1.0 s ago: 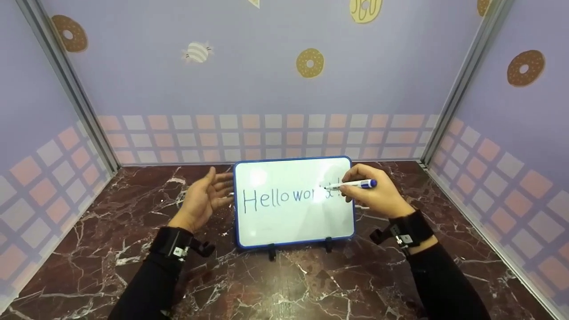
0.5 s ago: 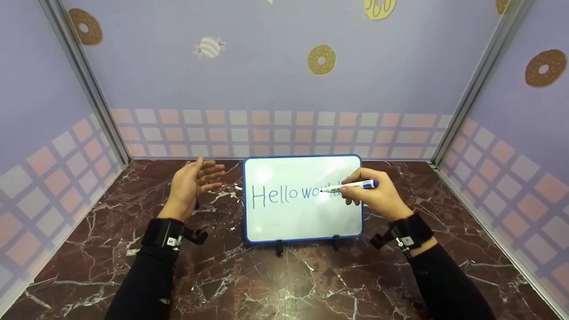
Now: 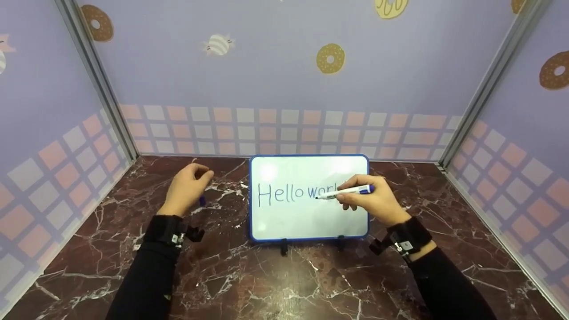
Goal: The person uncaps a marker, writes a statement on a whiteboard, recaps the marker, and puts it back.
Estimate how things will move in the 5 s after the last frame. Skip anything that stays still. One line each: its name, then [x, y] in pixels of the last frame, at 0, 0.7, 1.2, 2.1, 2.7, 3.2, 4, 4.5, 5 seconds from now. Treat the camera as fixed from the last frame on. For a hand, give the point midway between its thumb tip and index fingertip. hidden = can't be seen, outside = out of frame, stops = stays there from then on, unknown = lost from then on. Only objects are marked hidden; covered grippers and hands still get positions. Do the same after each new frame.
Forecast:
white whiteboard marker: [347, 192] [337, 198] [335, 196] stops
blue marker cap: [202, 201] hidden hidden [229, 162] [270, 176] [284, 188] [293, 195] [297, 196] [299, 192]
left hand: [209, 168] [208, 187] [206, 195] [229, 158] [269, 175] [284, 187] [292, 194] [297, 195] [299, 193]
right hand: [336, 191] [326, 197] [327, 194] stops

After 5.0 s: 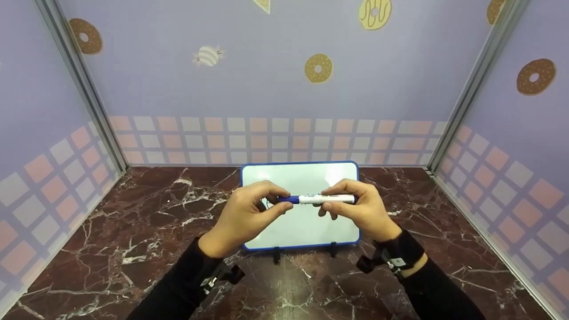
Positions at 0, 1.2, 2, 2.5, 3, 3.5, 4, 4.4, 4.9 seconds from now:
white whiteboard marker: [324, 199] [324, 203] [320, 197] [345, 176] [363, 168] [379, 166] [388, 178] [388, 192] [388, 200]
blue marker cap: [289, 199] [291, 203] [293, 195] [322, 168] [342, 158] [360, 156] [371, 169] [374, 186] [374, 194]
left hand: [289, 200] [292, 203] [278, 195] [252, 175] [234, 168] [226, 169] [217, 173] [214, 179] [211, 186]
right hand: [320, 198] [319, 202] [318, 196] [345, 176] [363, 167] [378, 167] [389, 177] [390, 192] [390, 199]

